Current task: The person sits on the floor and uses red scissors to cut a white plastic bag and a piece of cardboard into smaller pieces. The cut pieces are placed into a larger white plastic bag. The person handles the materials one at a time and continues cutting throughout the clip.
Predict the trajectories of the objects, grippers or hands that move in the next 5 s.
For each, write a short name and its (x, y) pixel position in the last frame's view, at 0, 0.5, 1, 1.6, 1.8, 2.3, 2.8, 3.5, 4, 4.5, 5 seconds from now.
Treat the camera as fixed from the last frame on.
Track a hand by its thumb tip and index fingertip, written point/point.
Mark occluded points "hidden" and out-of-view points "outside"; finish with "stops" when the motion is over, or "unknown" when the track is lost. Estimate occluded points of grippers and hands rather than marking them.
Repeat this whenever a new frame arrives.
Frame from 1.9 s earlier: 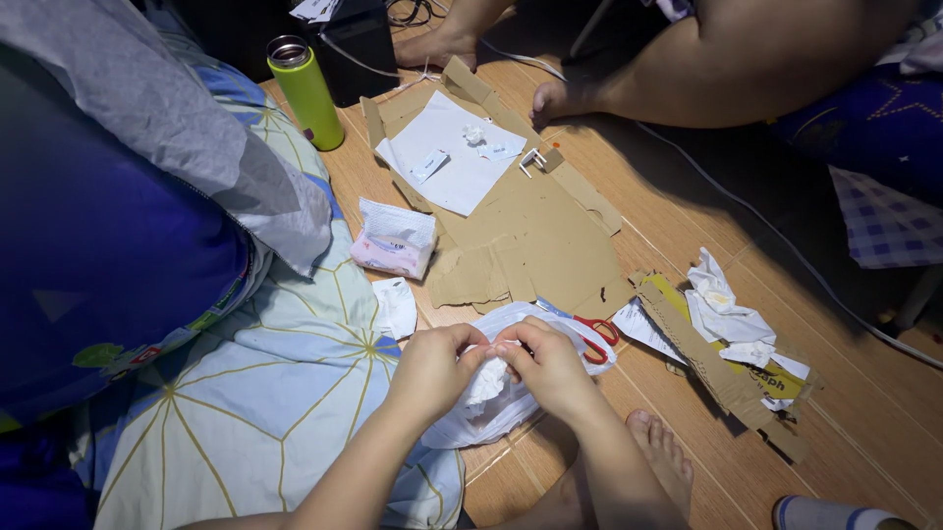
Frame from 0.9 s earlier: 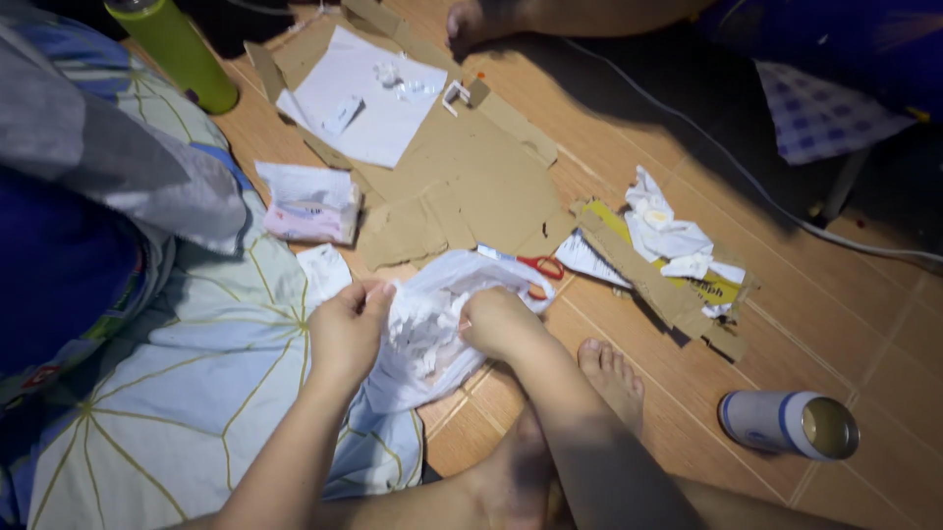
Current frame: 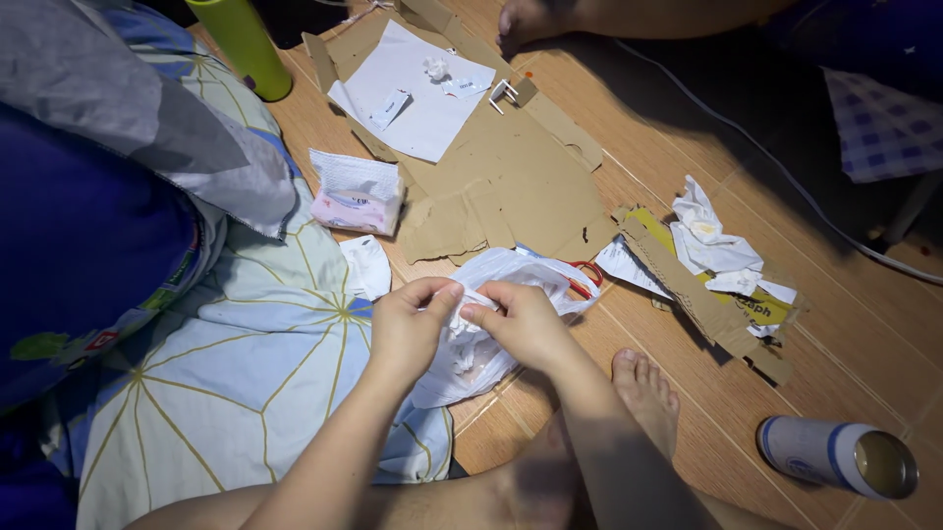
crumpled white tissue: (467, 327) (432, 303) (494, 319) (486, 311) (468, 324) (484, 310) (465, 318) (469, 326) (478, 320) stops
small white wipe: (734, 281) (734, 281) (734, 281) (734, 281) (734, 281) (734, 281) (734, 281) (734, 281) (730, 280) (727, 280) (509, 256)
white plastic bag: (486, 327) (486, 327) (486, 327) (486, 327) (486, 327) (486, 327) (476, 314) (476, 320) (490, 323) (485, 322) (468, 345)
left hand: (453, 290)/(452, 291) (402, 263)/(415, 266) (481, 306)/(473, 305) (450, 307)/(446, 307) (450, 298)/(454, 294) (462, 318)/(465, 304) (438, 342)/(447, 296) (438, 398)/(453, 294) (463, 341)/(447, 284) (462, 337)/(450, 289) (453, 281)/(453, 282)
right hand: (462, 313)/(466, 302) (452, 308)/(454, 309) (508, 281)/(513, 274) (516, 287)/(512, 267) (480, 338)/(471, 313) (495, 325)/(501, 293) (489, 326)/(473, 315) (482, 365)/(464, 295) (698, 256)/(722, 237) (735, 288)/(749, 276) (536, 264)/(529, 244)

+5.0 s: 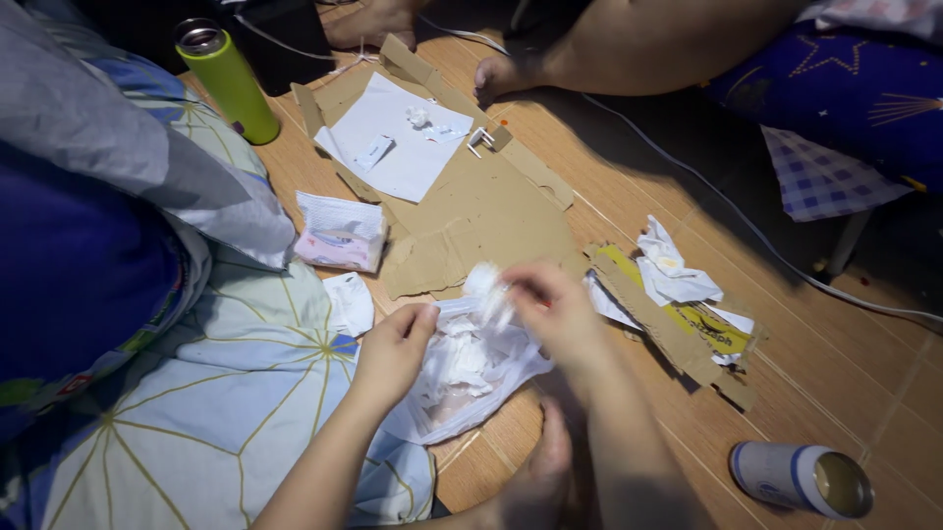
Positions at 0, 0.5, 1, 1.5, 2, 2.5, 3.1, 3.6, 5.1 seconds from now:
small white wipe: (488, 294) (457, 328) (442, 359) (446, 361) (544, 290) (462, 322) (514, 300) (500, 287) hidden
large yellow-stained white wipe: (670, 268) (670, 268) (670, 268) (670, 268) (670, 268) (670, 268) (670, 268) (670, 268) (619, 237)
left hand: (435, 316)/(434, 317) (433, 328)/(430, 330) (428, 326)/(426, 323) (414, 323)/(408, 323) (415, 361)/(414, 360) (470, 371)/(450, 330) (457, 361)/(450, 360) (426, 367)/(429, 351) (418, 336)/(414, 316)
right hand: (513, 299)/(507, 279) (497, 313)/(497, 299) (455, 351)/(473, 361) (469, 362)/(490, 368) (565, 295)/(554, 289) (487, 324)/(488, 320) (538, 283)/(541, 284) (529, 291)/(533, 283) (664, 251)/(663, 244)

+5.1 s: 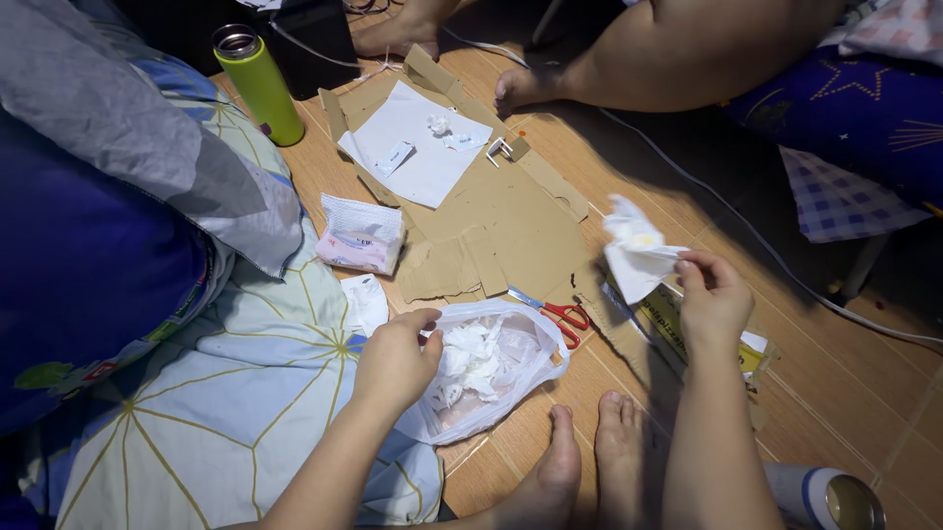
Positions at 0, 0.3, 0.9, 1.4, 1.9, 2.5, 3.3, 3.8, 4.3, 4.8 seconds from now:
large yellow-stained white wipe: (638, 250) (561, 289) (484, 334) (474, 326) (469, 339) (466, 350) (483, 365) (478, 374) (482, 345) (441, 331)
left hand: (438, 336)/(434, 317) (441, 310)/(433, 298) (443, 333)/(440, 320) (403, 308)/(404, 309) (396, 313)/(391, 312) (414, 315)/(415, 311) (475, 343)/(469, 342) (477, 337)/(471, 331) (450, 326)/(445, 319) (399, 310)/(393, 306)
right hand: (683, 266)/(683, 259) (621, 283)/(617, 272) (532, 342)/(523, 337) (563, 334)/(557, 328) (561, 332)/(553, 327) (501, 343)/(502, 324) (491, 337)/(497, 326) (489, 334)/(496, 328) (524, 310)/(527, 304) (652, 265)/(663, 262)

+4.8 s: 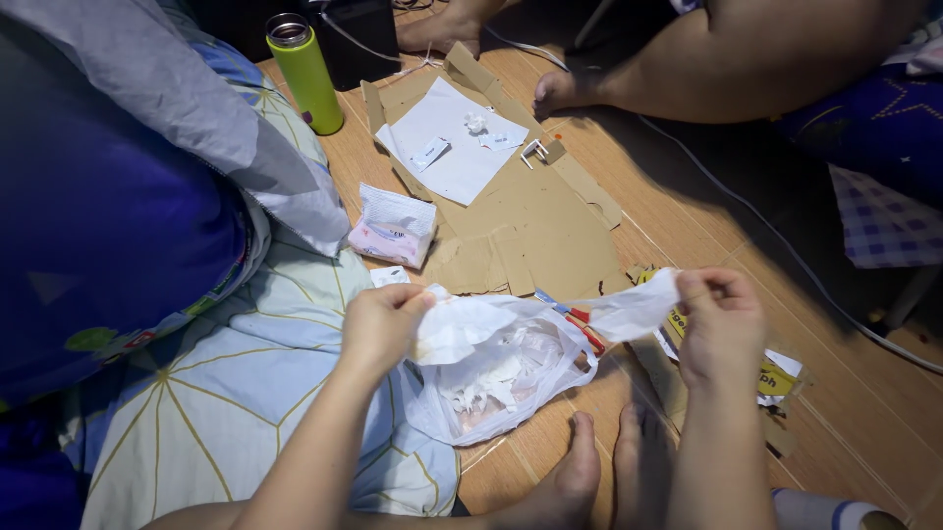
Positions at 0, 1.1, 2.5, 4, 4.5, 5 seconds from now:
large yellow-stained white wipe: (469, 324) (483, 336) (483, 339) (468, 331) (483, 346) (472, 336)
left hand: (429, 300)/(422, 296) (464, 300)/(458, 295) (482, 331)/(480, 316) (464, 319)/(463, 310) (490, 327)/(485, 326) (473, 311)/(479, 308)
right hand: (687, 274)/(698, 272) (513, 336)/(523, 309) (520, 319)/(530, 319) (508, 327)/(518, 301) (498, 338)/(508, 325) (502, 330)/(511, 334)

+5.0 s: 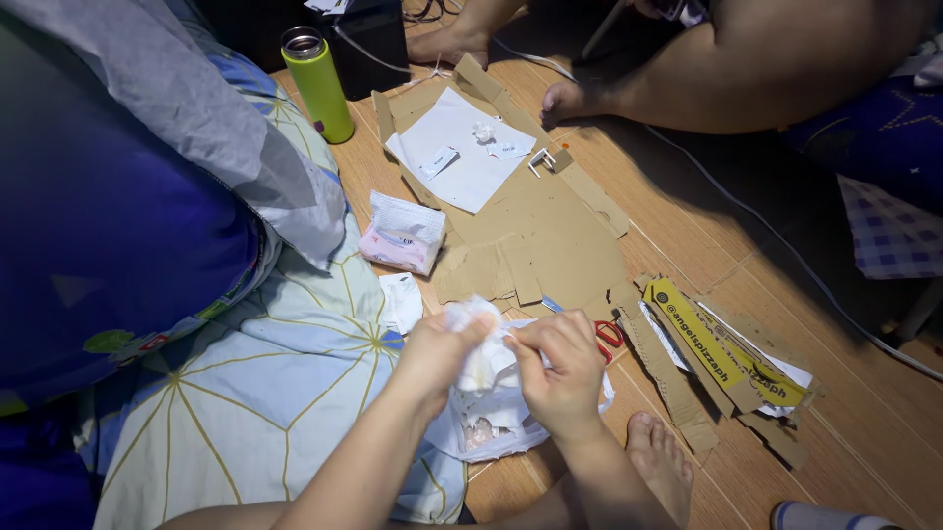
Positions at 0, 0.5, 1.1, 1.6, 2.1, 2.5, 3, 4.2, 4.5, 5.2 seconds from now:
large yellow-stained white wipe: (480, 343) (450, 314) (421, 303) (437, 308) (467, 332) (481, 323) (464, 314) (443, 297) (479, 325) (480, 332)
left hand: (482, 318)/(487, 315) (408, 280)/(410, 279) (418, 270)/(420, 271) (436, 277)/(441, 275) (471, 300)/(470, 302) (496, 322)/(485, 315) (478, 316)/(462, 315) (465, 301)/(460, 298) (485, 316)/(486, 311) (498, 325)/(489, 331)
right hand: (511, 338)/(520, 342) (646, 294)/(643, 297) (514, 354)/(521, 338) (522, 383)/(523, 377) (528, 338)/(526, 324) (502, 366)/(509, 361) (481, 358)/(492, 362) (525, 387)/(525, 377) (524, 338)/(524, 326) (502, 340)/(514, 344)

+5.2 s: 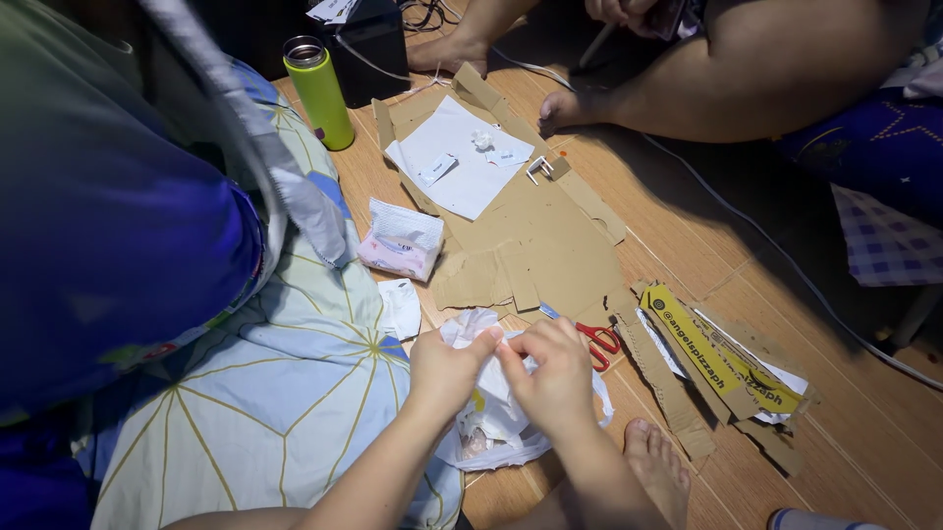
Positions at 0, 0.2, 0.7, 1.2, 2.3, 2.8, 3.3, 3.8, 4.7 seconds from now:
large yellow-stained white wipe: (479, 342) (472, 335) (370, 299) (474, 331) (495, 370) (496, 374) (510, 367) (495, 372) hidden
left hand: (496, 334)/(487, 340) (491, 335)/(486, 340) (390, 285)/(384, 284) (493, 339)/(489, 334) (496, 345)/(492, 344) (500, 345)/(502, 351) (504, 344)/(499, 340) (487, 339)/(486, 341) (453, 379)/(445, 359)
right hand: (501, 350)/(513, 354) (496, 350)/(504, 354) (522, 353)/(530, 353) (517, 364)/(528, 345) (506, 354)/(517, 358) (506, 359)/(513, 359) (520, 351)/(523, 339) (500, 361)/(509, 359) (510, 401)/(502, 384)

